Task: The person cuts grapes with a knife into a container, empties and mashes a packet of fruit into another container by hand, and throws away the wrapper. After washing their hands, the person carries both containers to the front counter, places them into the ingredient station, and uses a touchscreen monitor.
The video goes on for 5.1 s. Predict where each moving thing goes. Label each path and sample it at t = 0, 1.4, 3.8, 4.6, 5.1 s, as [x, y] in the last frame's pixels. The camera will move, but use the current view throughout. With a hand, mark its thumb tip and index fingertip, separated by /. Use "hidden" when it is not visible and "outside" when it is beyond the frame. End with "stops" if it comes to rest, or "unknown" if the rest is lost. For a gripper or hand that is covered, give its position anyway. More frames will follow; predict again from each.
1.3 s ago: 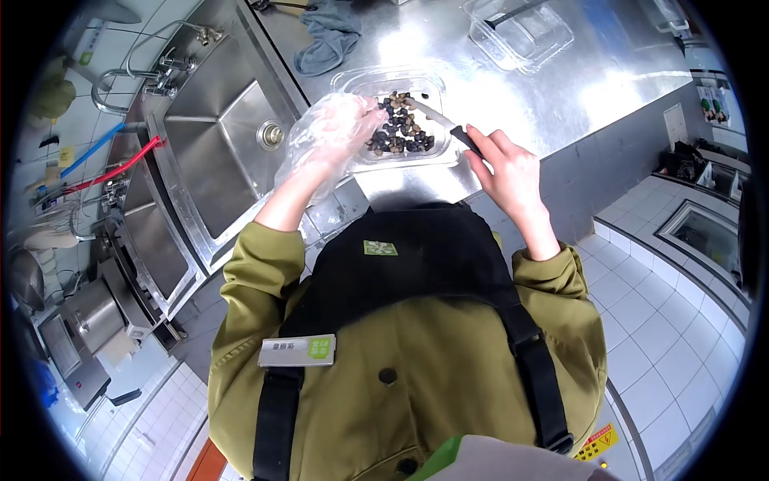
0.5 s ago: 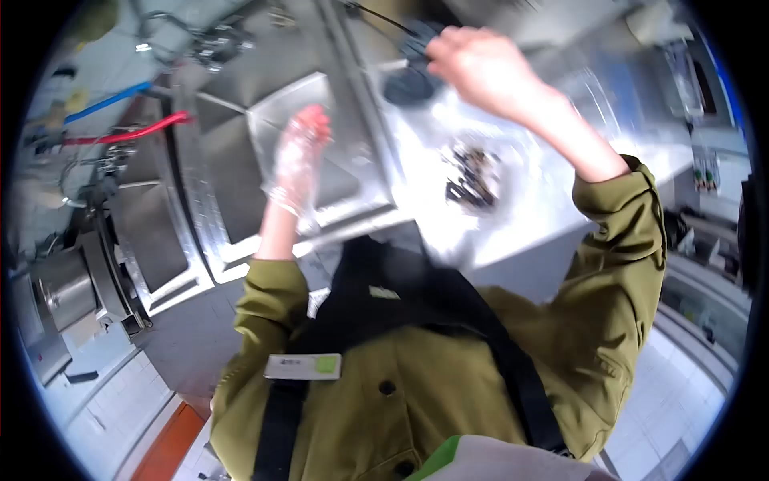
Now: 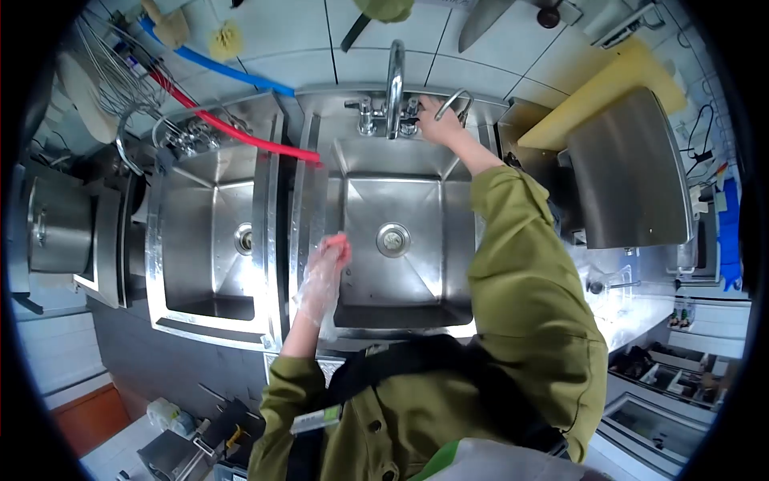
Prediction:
black long-handled spoon: hidden hidden [613, 324] [574, 358] [574, 358]
stainless steel fridge door: hidden hidden hidden [569, 344] [591, 362]
left hand: [342, 245]/[345, 238] [383, 165]/[389, 172] [454, 288]/[444, 282] [496, 415]/[497, 416] [609, 374]/[594, 375]
right hand: [421, 122]/[425, 119] outside [630, 332]/[629, 327] [613, 340]/[612, 334] [608, 371]/[606, 368]

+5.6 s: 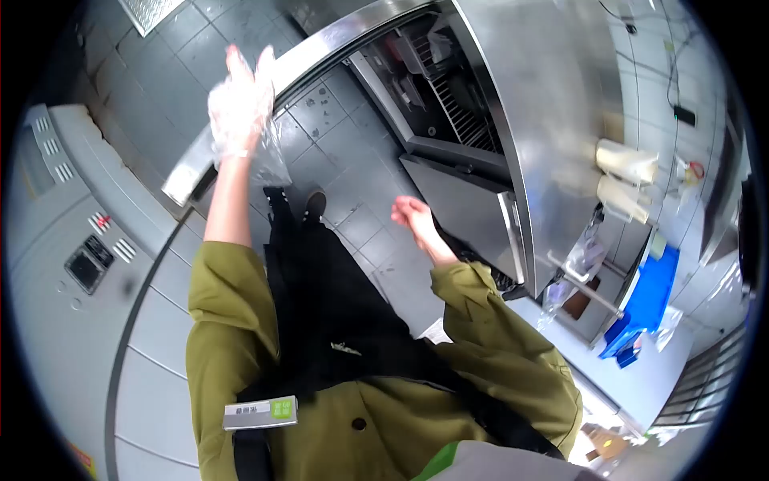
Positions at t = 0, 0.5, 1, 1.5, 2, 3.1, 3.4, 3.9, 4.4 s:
stainless steel fridge door: [294, 70] [304, 48] [334, 28] [310, 44] stops
white printed fruit packet: [440, 48] [427, 30] [442, 34] [448, 11] hidden hidden hidden hidden hidden
left hand: [273, 56]/[229, 53] [232, 66]/[209, 49] [271, 44]/[272, 30] [396, 82]/[391, 73] [533, 101]/[505, 50] [606, 21]/[594, 25] [591, 13]/[594, 21] [598, 10]/[600, 23] [601, 1]/[605, 19]
right hand: [403, 202]/[399, 198] [428, 41]/[438, 46] [454, 49]/[461, 46] [440, 85]/[442, 74] [563, 106]/[575, 84] outside outside outside outside

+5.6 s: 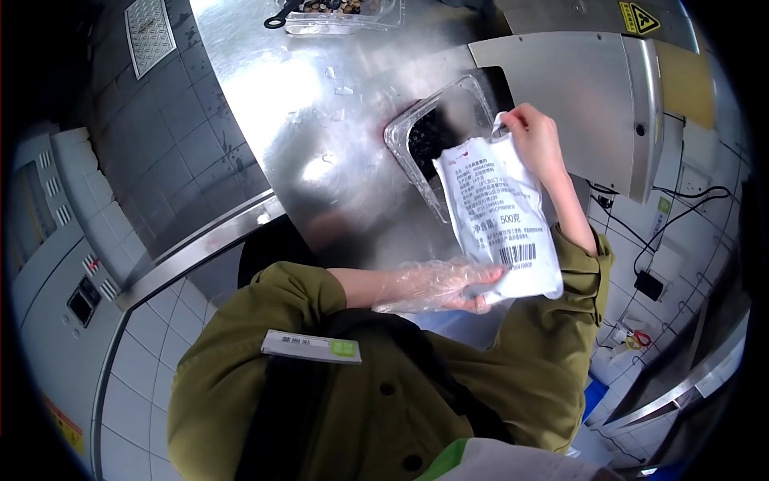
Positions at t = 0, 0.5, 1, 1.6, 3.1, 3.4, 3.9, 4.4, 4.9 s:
clear plastic container: [439, 138] [439, 138] [439, 138] [439, 138] [439, 138] [439, 138] [428, 137] [418, 136] [407, 128]
stainless steel fridge door: [204, 249] [204, 249] [204, 249] [204, 249] [283, 294] [301, 327] hidden hidden hidden
white printed fruit packet: [500, 216] [483, 233] [452, 327] [290, 282] hidden hidden hidden hidden hidden
left hand: [506, 268]/[515, 282] [463, 292]/[469, 276] [387, 318]/[416, 274] [242, 290]/[236, 268] [256, 315]/[239, 295] [247, 281]/[250, 266] [392, 156]/[443, 182] [414, 142]/[423, 150] [364, 140]/[380, 125]
right hand: [508, 116]/[514, 119] [538, 162]/[536, 164] [532, 355]/[518, 352] [322, 278]/[313, 267] [330, 349]/[340, 338] [378, 293]/[395, 282] [472, 181]/[465, 172] [469, 175]/[466, 167] [457, 173]/[464, 170]

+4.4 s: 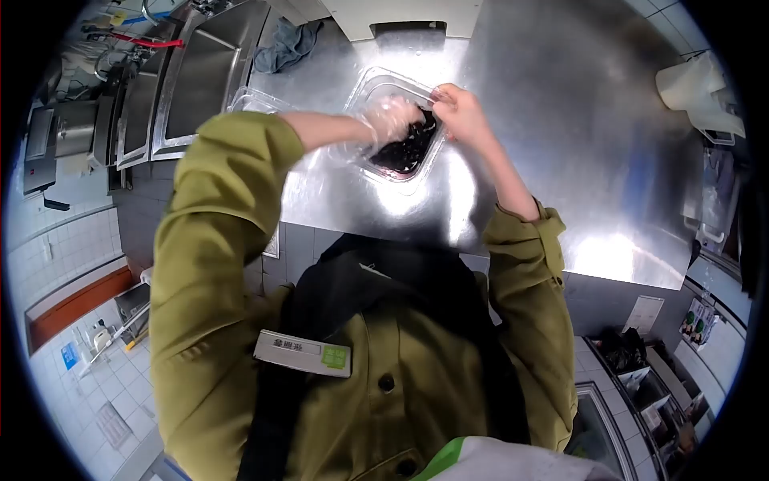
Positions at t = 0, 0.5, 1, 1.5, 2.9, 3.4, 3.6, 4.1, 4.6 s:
clear plastic container: [396, 125] [385, 131] [389, 127] [392, 130] [391, 129] [387, 143] stops
left hand: [399, 131]/[414, 125] [395, 157]/[395, 137] [389, 144]/[395, 123] [418, 154]/[421, 145] [390, 161]/[404, 160] [397, 164]/[402, 162] [383, 157]/[390, 152] [401, 160]/[415, 156] [387, 153]/[389, 151]
right hand: [438, 105]/[435, 101] [432, 113]/[437, 104] [435, 114]/[438, 103] [437, 115]/[441, 107] [440, 118]/[445, 108] [434, 123]/[441, 115] [433, 123]/[441, 115] [431, 114]/[438, 116] [428, 115]/[435, 117]

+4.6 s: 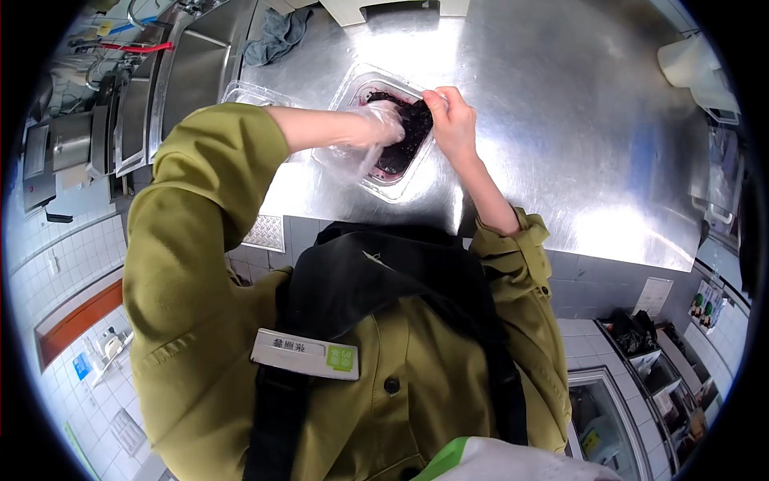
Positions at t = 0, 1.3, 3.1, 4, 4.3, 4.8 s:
left hand: [387, 137]/[389, 135] [385, 160]/[381, 154] [387, 133]/[388, 131] [375, 131]/[370, 126] [405, 137]/[406, 147] [408, 128]/[409, 140]
right hand: [428, 94]/[435, 96] [443, 91]/[442, 100] [437, 93]/[439, 99] [435, 90]/[437, 97] [435, 94]/[437, 101] [429, 96]/[432, 106]

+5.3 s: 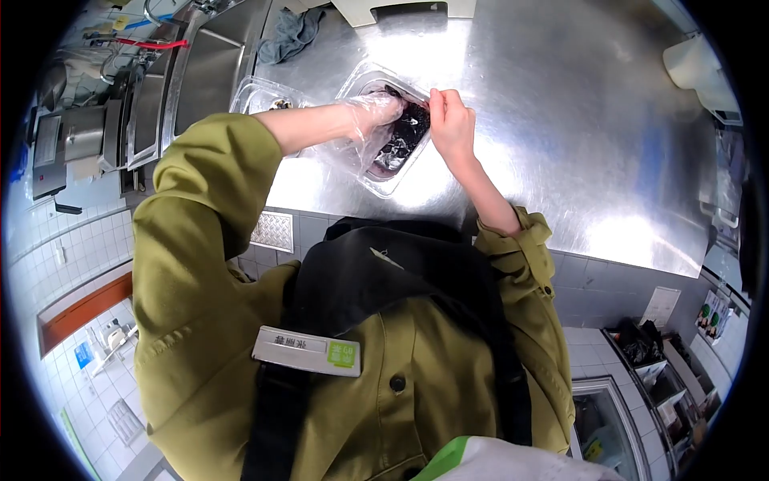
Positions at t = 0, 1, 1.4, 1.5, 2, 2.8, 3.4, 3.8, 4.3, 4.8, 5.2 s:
clear plastic container: [387, 127] [391, 117] [392, 115] [394, 112] [400, 107] [404, 107] [425, 97] [425, 97] [425, 97] hidden hidden
left hand: [408, 111]/[411, 118] [414, 127]/[415, 138] [400, 134]/[392, 134] [406, 129]/[398, 130] [382, 136]/[389, 130] [399, 122]/[393, 110] [395, 62]/[392, 72] [153, 219]/[155, 219] [148, 337]/[142, 331] [126, 299]/[123, 295] [130, 299]/[128, 296]
right hand: [435, 93]/[438, 101] [436, 77]/[442, 89] [436, 74]/[443, 84] [437, 72]/[445, 83] [442, 65]/[450, 74] [442, 56]/[452, 62] [413, 158]/[425, 148] [238, 235]/[230, 219] [150, 314]/[149, 321] [124, 288]/[124, 292] [113, 288]/[113, 289]

